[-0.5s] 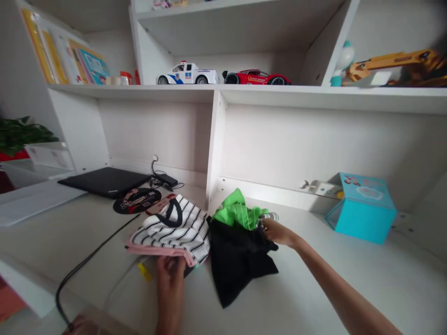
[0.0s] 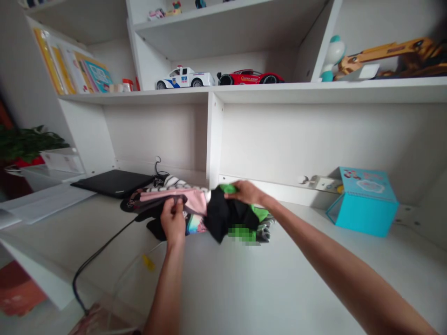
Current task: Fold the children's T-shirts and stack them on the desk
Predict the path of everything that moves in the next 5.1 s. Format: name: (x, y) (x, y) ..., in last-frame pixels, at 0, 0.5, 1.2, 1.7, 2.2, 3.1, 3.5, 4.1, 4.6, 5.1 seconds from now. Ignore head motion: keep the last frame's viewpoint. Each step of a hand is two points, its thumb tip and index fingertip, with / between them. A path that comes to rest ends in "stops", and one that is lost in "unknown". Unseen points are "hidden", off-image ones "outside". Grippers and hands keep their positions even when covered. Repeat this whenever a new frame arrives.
green and gray striped T-shirt: (268, 219) (271, 231) (251, 205) (222, 165) (133, 212) stops
bright green T-shirt: (237, 210) (251, 225) (233, 189) (213, 130) (170, 188) stops
pink T-shirt: (159, 251) (195, 198) (201, 217) (207, 236) (207, 236) (186, 166) (187, 202) (215, 219) (299, 244) (372, 292)
white T-shirt with black stripes: (173, 228) (177, 182) hidden hidden hidden (235, 251) (235, 251) (235, 251) (235, 251) (234, 240)
black T-shirt with small white label: (237, 259) (235, 218) (193, 268) (193, 268) (193, 268) (193, 268) (193, 268) (193, 268) (193, 268) (191, 273)
black T-shirt with colorful print: hidden (200, 225) (177, 238) (200, 192) (154, 249) (161, 222) stops
dark gray T-shirt: hidden (153, 201) hidden hidden hidden (198, 203) (206, 216) stops
left hand: (179, 201)/(179, 202) (196, 168)/(195, 162) (213, 234)/(213, 228) (184, 169)/(185, 168) (178, 200)/(176, 192) (189, 212)/(189, 209) (191, 215)/(189, 214) (209, 207)/(207, 200) (228, 261)/(229, 248) (221, 262)/(225, 270)
right hand: (228, 196)/(232, 194) (241, 193)/(244, 189) (250, 186)/(248, 186) (231, 133)/(233, 131) (229, 236)/(227, 232) (194, 131)/(196, 139) (203, 219)/(205, 206) (214, 206)/(217, 209) (364, 188)/(369, 190) (235, 272)/(233, 271)

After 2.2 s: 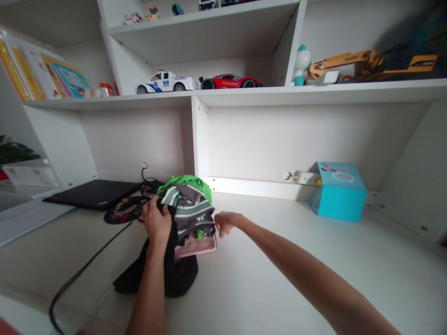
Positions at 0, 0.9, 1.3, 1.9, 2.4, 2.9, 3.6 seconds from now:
pink T-shirt: (197, 246) (168, 173) (176, 208) (203, 222) (287, 237) (347, 273) (347, 273)
white T-shirt with black stripes: hidden (223, 251) (223, 251) (223, 251) (223, 251) (224, 241) (172, 132)
black T-shirt with small white label: (179, 274) (179, 274) (179, 274) (179, 274) (179, 274) (183, 280) (189, 254)
black T-shirt with colorful print: (143, 261) (149, 231) stops
dark gray T-shirt: hidden (186, 208) (194, 220) stops
left hand: (168, 207)/(165, 199) (180, 218)/(180, 215) (182, 221)/(180, 220) (199, 211)/(197, 204) (221, 263)/(222, 250) (215, 265)/(220, 272) (166, 240)/(164, 234)
right hand: (222, 238)/(220, 233) (179, 137)/(181, 144) (195, 223)/(196, 210) (204, 210)/(207, 212) (337, 179)/(341, 181) (229, 273)/(227, 272) (198, 125)/(190, 132)

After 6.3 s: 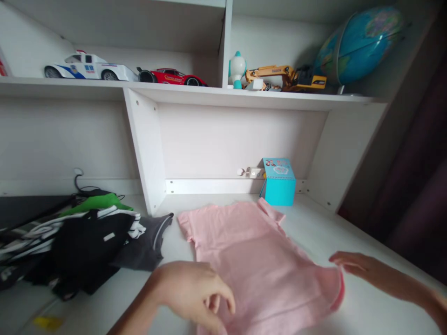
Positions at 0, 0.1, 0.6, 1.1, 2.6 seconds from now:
pink T-shirt: (255, 261) (255, 261) (249, 259) (250, 254) (246, 270)
left hand: (230, 317)/(234, 307) (237, 290)/(241, 275) (232, 244)/(227, 227) (234, 247)/(229, 228) (203, 212)/(201, 212)

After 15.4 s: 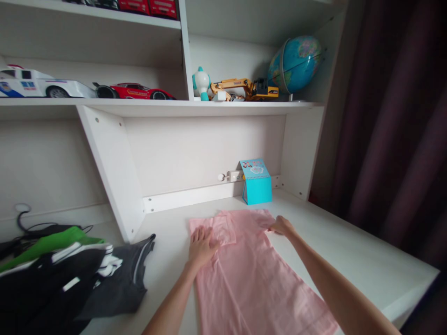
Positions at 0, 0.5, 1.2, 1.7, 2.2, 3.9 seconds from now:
pink T-shirt: (248, 274) (235, 284) (231, 282) (227, 268) (225, 258) (237, 287)
left hand: (218, 242)/(211, 228) (201, 229)/(198, 222) (206, 235)/(207, 224) (203, 238)/(201, 224) (206, 238)/(200, 225) unknown
right hand: (269, 221)/(272, 221) (214, 233)/(212, 225) outside (233, 222)/(235, 224) (228, 212)/(232, 212) unknown

